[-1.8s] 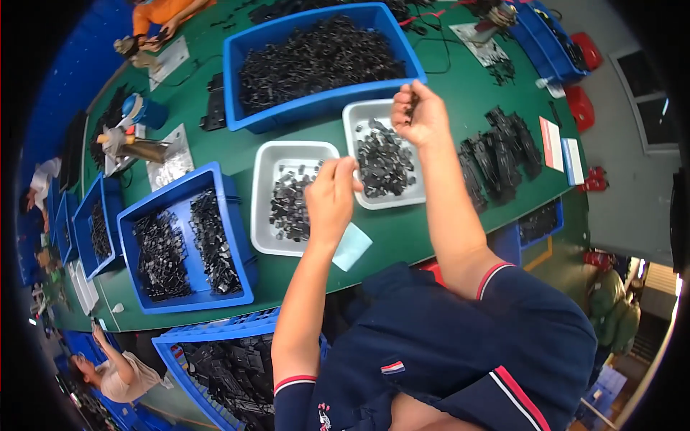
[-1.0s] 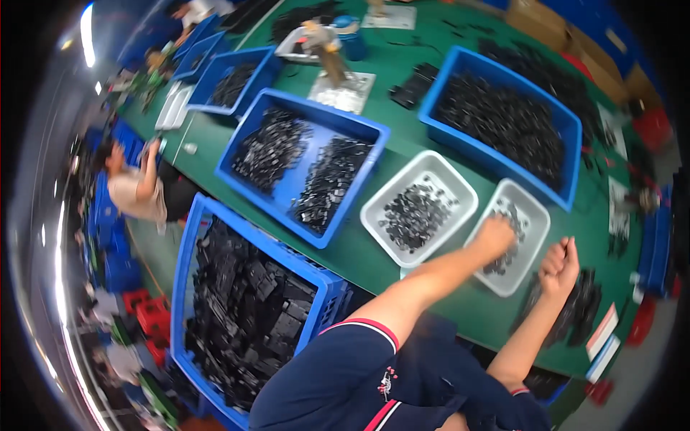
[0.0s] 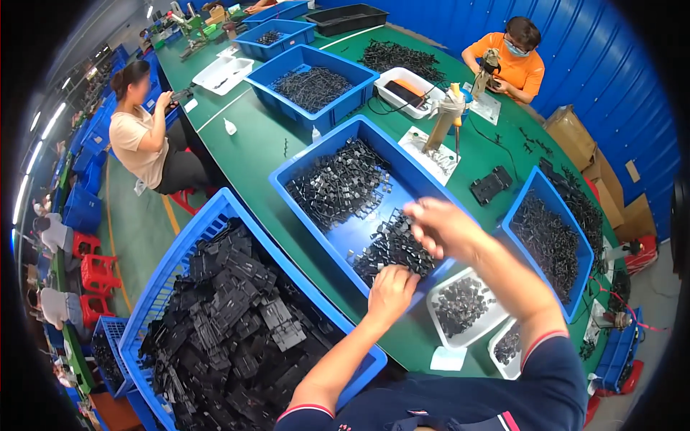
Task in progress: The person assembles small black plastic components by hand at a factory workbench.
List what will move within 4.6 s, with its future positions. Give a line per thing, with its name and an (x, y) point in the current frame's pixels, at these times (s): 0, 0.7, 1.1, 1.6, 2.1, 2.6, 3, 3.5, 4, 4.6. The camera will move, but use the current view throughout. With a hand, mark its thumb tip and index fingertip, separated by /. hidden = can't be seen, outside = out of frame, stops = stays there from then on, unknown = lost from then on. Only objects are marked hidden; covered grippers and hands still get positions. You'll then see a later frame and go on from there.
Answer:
bunch of black plastic sprues with small tabs: hidden hidden hidden hidden (429, 204) (414, 220) (416, 215) (417, 245) (415, 239) (422, 238)
left hand: (420, 278)/(412, 277) (425, 284)/(417, 282) (423, 284)/(415, 284) (397, 240)/(396, 235) (383, 229)/(385, 225) (381, 234)/(379, 232) (390, 242)/(391, 240) (404, 238)/(410, 233) stops
right hand: (415, 201)/(415, 214) (404, 178)/(409, 179) (419, 209)/(420, 207) (430, 219)/(428, 214) (434, 208)/(433, 207) (421, 223)/(417, 220) (421, 215)/(421, 212) (421, 238)/(416, 234) (424, 241)/(422, 234) (428, 230)/(425, 237)

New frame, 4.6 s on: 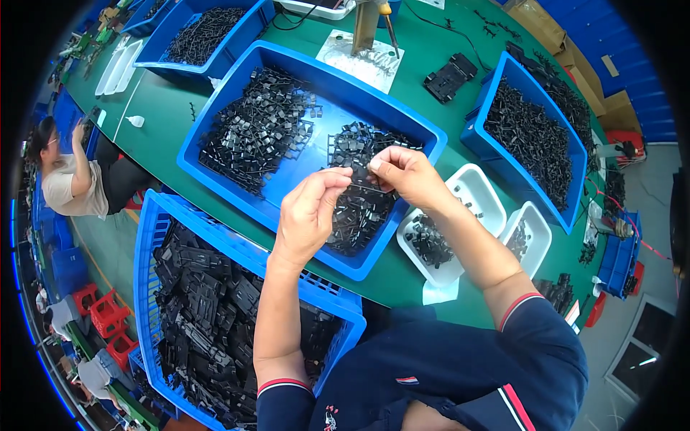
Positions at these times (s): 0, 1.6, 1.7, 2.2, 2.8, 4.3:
bunch of black plastic sprues with small tabs: (363, 177) (347, 186) (347, 186) (351, 198) (353, 185) (350, 170)
left hand: (342, 187)/(343, 179) (323, 173)/(327, 169) (326, 175)/(327, 167) (336, 182)/(344, 178) (338, 175)/(341, 165) (345, 179)/(345, 172)
right hand: (371, 163)/(370, 171) (356, 180)/(344, 176) (355, 187)/(344, 181) (366, 193)/(361, 184) (363, 193)/(364, 183) (364, 178)/(358, 165)

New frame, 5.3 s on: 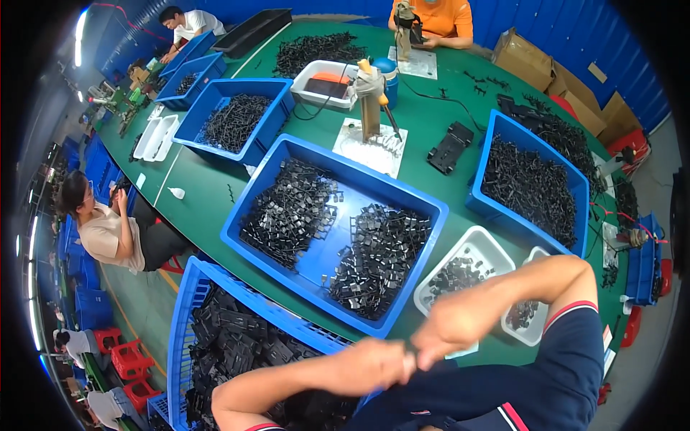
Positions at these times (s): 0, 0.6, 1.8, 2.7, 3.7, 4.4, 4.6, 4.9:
bunch of black plastic sprues with small tabs: (411, 350) (411, 240) (501, 215) (597, 299) hidden (405, 205) (415, 212) (412, 220)
left hand: (408, 365)/(397, 378) (356, 246)/(379, 258) (404, 281)/(411, 295) (527, 294)/(522, 294) (340, 266)/(337, 263) (363, 234)/(353, 235) (364, 227)/(359, 225) (367, 245)/(362, 241)
right hand: (434, 364)/(436, 349) (412, 204)/(401, 226) (515, 192)/(497, 196) (604, 293)/(600, 291) (389, 210)/(391, 208) (400, 214)/(403, 212) (413, 215)/(415, 215) (408, 216)/(410, 219)

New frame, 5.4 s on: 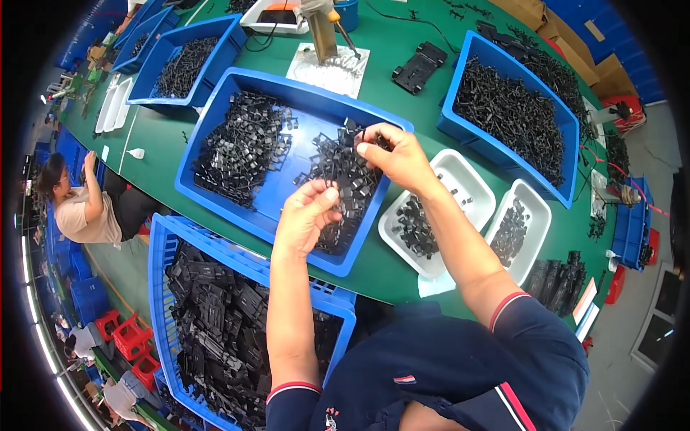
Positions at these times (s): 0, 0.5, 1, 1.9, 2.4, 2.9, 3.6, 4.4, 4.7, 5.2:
bunch of black plastic sprues with small tabs: (361, 149) (352, 162) (350, 170) (365, 180) (373, 221) (399, 278) (495, 383) (519, 282) (508, 262) (502, 255)
left hand: (330, 192)/(330, 185) (310, 185)/(310, 180) (352, 178)/(343, 171) (350, 192)/(351, 176) (350, 220)/(331, 192) (407, 287)/(395, 292) (490, 398)/(466, 403) (513, 248)/(500, 270) (526, 279)/(494, 278) (515, 272)/(495, 279)
right hand: (358, 149)/(359, 144) (363, 157)/(365, 151) (353, 165)/(353, 167) (353, 175)/(356, 181) (370, 223)/(374, 216) (401, 313)/(408, 280) (502, 395)/(507, 373) (526, 275)/(523, 284) (511, 246)/(511, 263) (508, 245)/(498, 241)

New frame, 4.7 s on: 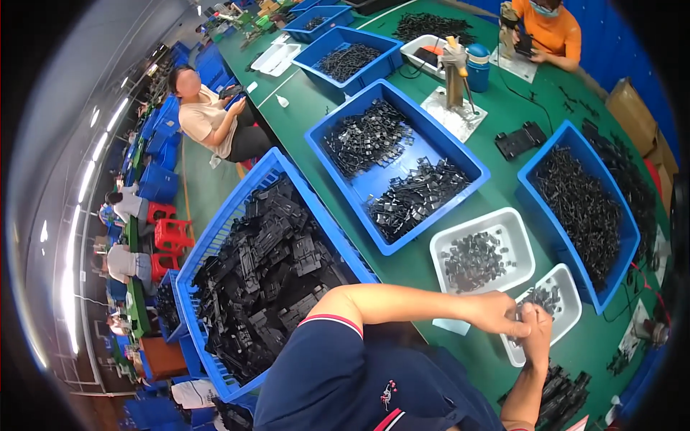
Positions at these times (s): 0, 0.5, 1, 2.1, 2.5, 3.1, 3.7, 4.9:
bunch of black plastic sprues with small tabs: (520, 315) (517, 303) (522, 298) (585, 282) (554, 303) (568, 310) (580, 317) (507, 243)
left hand: (527, 331)/(501, 326) (520, 320)/(502, 328) (531, 300)/(508, 315) (530, 317)/(515, 326) (553, 284)/(538, 304) (548, 325)/(539, 325) (532, 330)/(534, 325) (480, 234)/(478, 238)
right hand: (529, 304)/(523, 321) (525, 295)/(519, 292) (526, 287)/(511, 286) (611, 268)/(597, 274) (583, 276)/(569, 285) (583, 296)/(577, 299) (601, 313)/(589, 310) (522, 221)/(506, 230)

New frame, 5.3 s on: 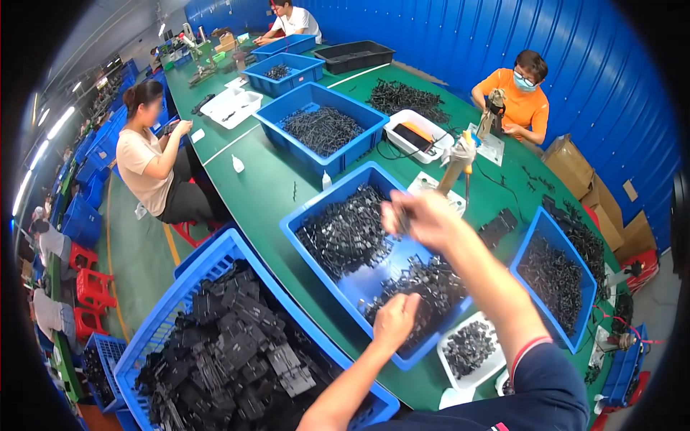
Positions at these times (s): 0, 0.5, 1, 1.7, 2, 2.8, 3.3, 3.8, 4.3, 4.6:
black plastic sprue with small tabs: hidden hidden hidden hidden hidden (415, 263) (423, 266) (410, 283) (415, 281) (415, 285)
left hand: (415, 298)/(407, 306) (411, 298)/(408, 314) (396, 293)/(396, 300) (393, 290)/(385, 282) (405, 298)/(401, 289) (385, 285)/(379, 280) (389, 286)/(384, 278) (401, 279)/(398, 278) (410, 277)/(407, 263) (411, 280)/(409, 270)
right hand: (395, 186)/(389, 196) (394, 166)/(395, 172) (435, 282)/(438, 277) (439, 268)/(436, 264) (427, 277)/(423, 270) (422, 271)/(420, 272) (429, 274)/(422, 266) (415, 280)/(408, 278) (416, 293)/(409, 290) (418, 292)/(409, 289)

